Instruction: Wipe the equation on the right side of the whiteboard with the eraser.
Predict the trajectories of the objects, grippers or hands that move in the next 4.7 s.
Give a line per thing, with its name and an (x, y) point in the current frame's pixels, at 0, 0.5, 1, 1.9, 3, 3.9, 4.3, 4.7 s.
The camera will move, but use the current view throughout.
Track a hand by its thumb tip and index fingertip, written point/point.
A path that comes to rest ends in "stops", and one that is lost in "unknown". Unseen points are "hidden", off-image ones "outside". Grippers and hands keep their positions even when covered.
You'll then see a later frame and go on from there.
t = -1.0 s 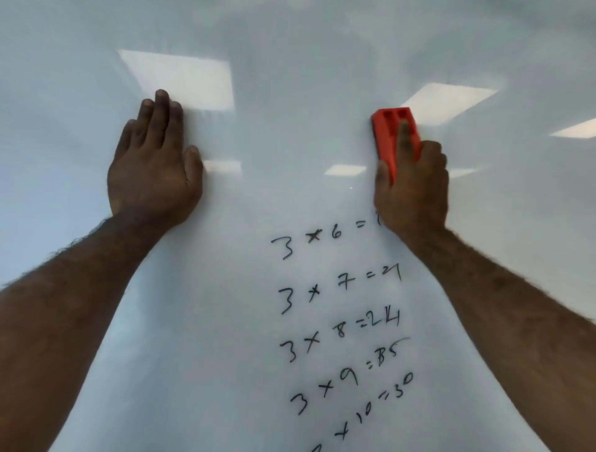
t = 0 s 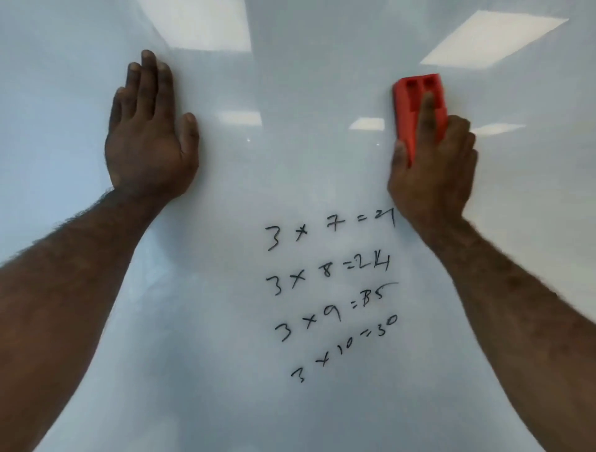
red whiteboard eraser: (421, 117) (283, 219) (403, 101) (356, 111) (372, 146) (365, 181) (362, 316) (380, 334)
left hand: (183, 112)/(153, 61) (191, 145)/(159, 98) (191, 153)/(159, 107) (190, 162)/(160, 117) (220, 244)/(190, 208) (225, 251)/(193, 215) (225, 253)/(193, 218) (227, 254)/(194, 221)
right hand: (403, 145)/(440, 94) (292, 249)/(281, 205) (393, 133)/(418, 74) (349, 139)/(358, 81) (367, 150)/(383, 115) (376, 199)/(358, 163) (375, 333)/(355, 307) (399, 339)/(369, 329)

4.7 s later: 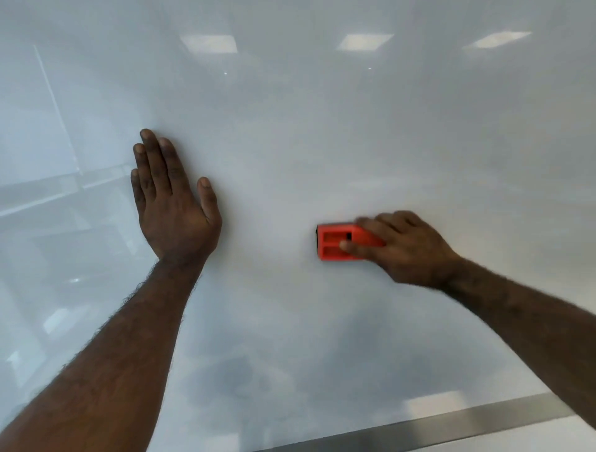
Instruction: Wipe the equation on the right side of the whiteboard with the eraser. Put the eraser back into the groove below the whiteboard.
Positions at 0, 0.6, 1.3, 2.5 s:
red whiteboard eraser: (352, 242) (303, 185) (241, 365) outside
left hand: (195, 176)/(154, 141) (199, 190)/(165, 158) (225, 404)/(225, 362) outside
right hand: (369, 245)/(341, 239) (310, 208)/(300, 173) (267, 371)/(231, 361) outside

